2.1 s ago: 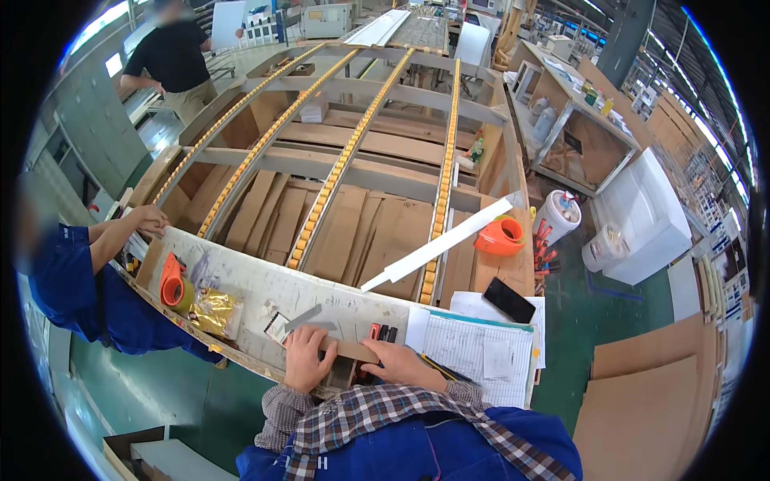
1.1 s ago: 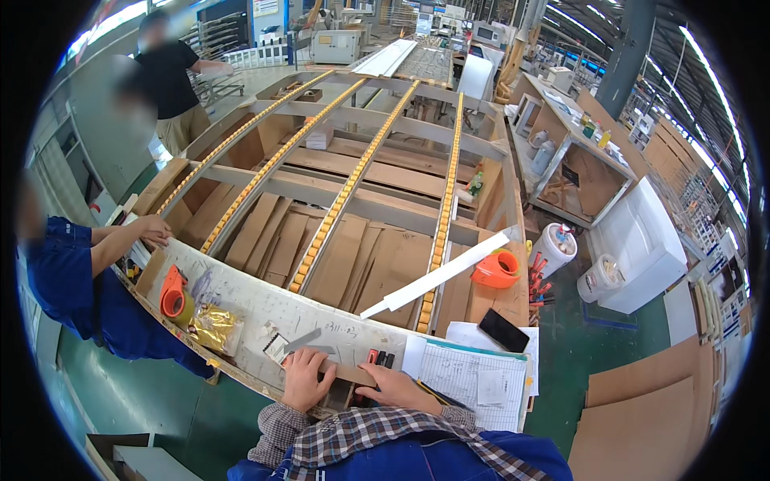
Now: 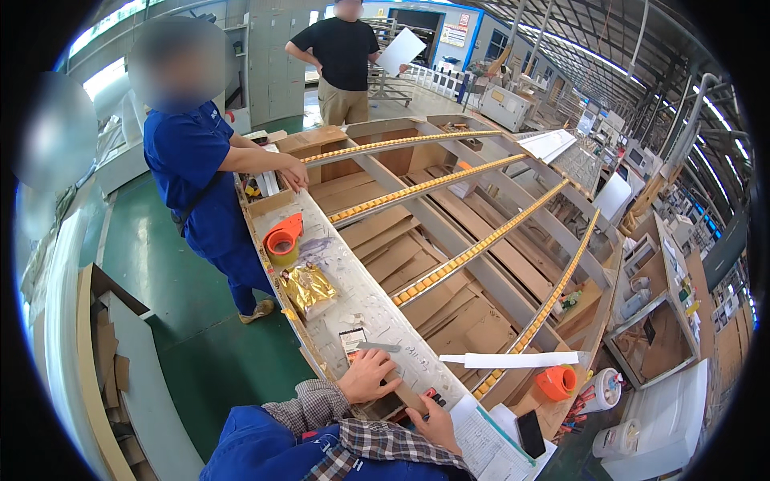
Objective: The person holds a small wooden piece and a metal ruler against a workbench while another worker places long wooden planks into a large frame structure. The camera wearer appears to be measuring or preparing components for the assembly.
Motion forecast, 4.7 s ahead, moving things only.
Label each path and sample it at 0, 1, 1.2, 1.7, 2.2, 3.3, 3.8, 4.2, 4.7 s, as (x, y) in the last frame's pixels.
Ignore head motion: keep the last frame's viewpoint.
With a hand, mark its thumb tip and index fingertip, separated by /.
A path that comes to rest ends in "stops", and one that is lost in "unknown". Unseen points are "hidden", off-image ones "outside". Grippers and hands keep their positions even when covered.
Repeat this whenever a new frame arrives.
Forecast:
left hand: (398, 383)/(394, 368) (386, 371)/(389, 366) stops

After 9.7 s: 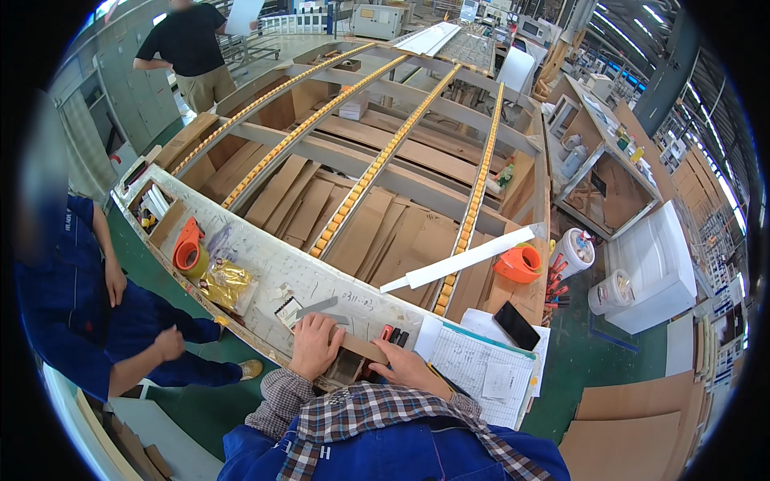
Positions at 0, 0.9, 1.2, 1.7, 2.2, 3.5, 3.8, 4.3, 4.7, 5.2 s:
left hand: (341, 332)/(334, 324) (341, 332)/(334, 325) (342, 332)/(335, 325) (343, 333)/(335, 324) (343, 333)/(335, 324) (344, 335)/(336, 327) (342, 332)/(336, 324) (346, 334)/(341, 327) (351, 355)/(345, 329) (336, 346)/(346, 328)

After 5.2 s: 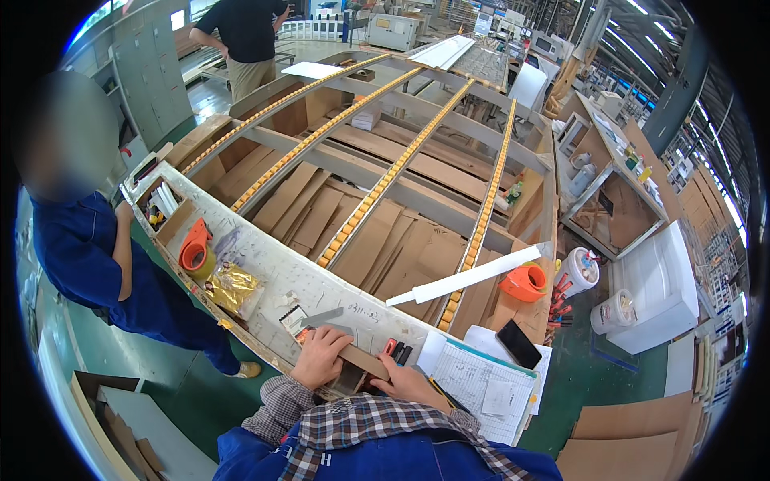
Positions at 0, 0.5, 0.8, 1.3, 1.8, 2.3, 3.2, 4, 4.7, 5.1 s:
left hand: (338, 357)/(350, 339) (339, 356)/(352, 339) (343, 358)/(353, 339) (354, 368)/(354, 339) (360, 362)/(351, 335) (357, 350)/(347, 334) (351, 347)/(343, 337) (351, 343)/(350, 335) (351, 343)/(349, 340) (358, 341)/(353, 337)

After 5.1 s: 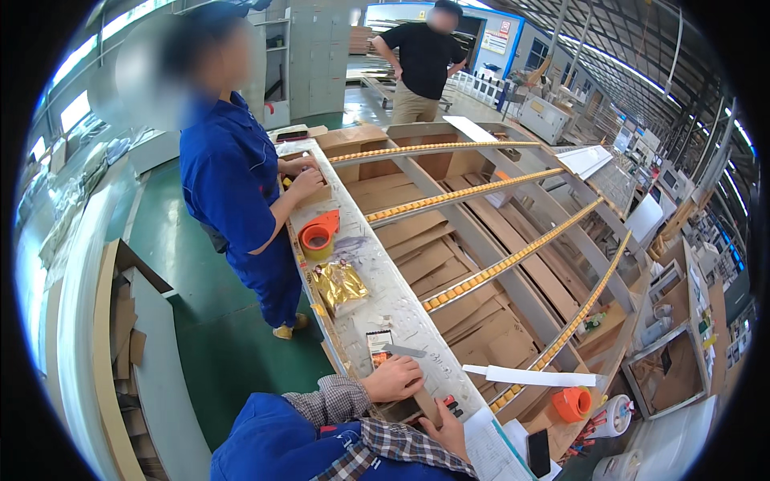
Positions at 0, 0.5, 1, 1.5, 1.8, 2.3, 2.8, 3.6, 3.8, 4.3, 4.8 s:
small brown wooden strip: (425, 400) (424, 399) (422, 395) (409, 393) (404, 392) (416, 397) (418, 397) (418, 395) (420, 393) (418, 392) (415, 398)
left hand: (420, 383)/(418, 378) (421, 383)/(418, 376) (418, 381)/(414, 371) (406, 371)/(406, 370) (401, 370)/(401, 369) (414, 378)/(409, 374) (416, 376)/(410, 373) (413, 367)/(410, 365) (414, 366)/(412, 359) (415, 367)/(409, 360) (413, 368)/(402, 366)
right hand: (418, 420)/(436, 398) (423, 412)/(432, 398) (423, 412)/(434, 396) (409, 411)/(417, 398) (407, 410)/(413, 398) (413, 416)/(422, 402) (418, 416)/(424, 401) (417, 415)/(431, 397) (425, 412)/(437, 401) (426, 413)/(438, 400) (411, 420)/(432, 401)

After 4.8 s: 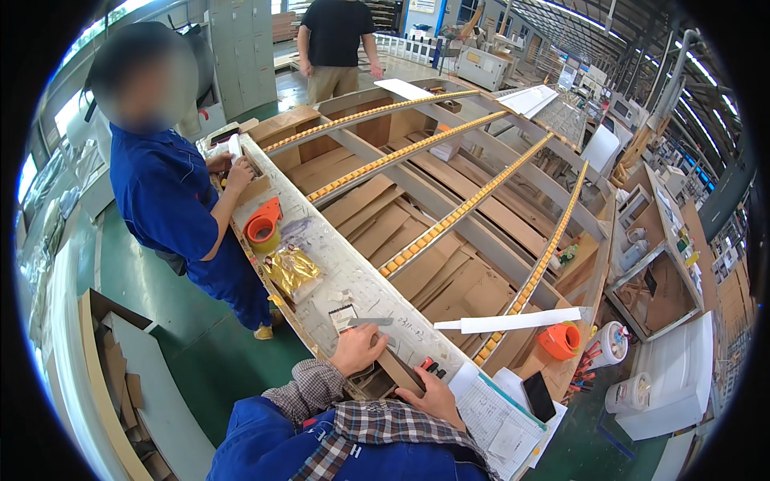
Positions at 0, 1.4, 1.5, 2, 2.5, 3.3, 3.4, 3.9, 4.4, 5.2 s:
left hand: (386, 338)/(375, 338) (385, 334)/(378, 334) (385, 335)/(378, 335) (378, 338)/(379, 335) (385, 334)/(380, 332) (380, 336)/(380, 332) (379, 338)/(381, 331) (385, 353)/(385, 336) (388, 362)/(390, 334) (381, 366)/(395, 333)
right hand: (397, 391)/(414, 368) (413, 381)/(418, 366) (411, 381)/(417, 367) (404, 385)/(412, 371) (408, 384)/(413, 367) stops

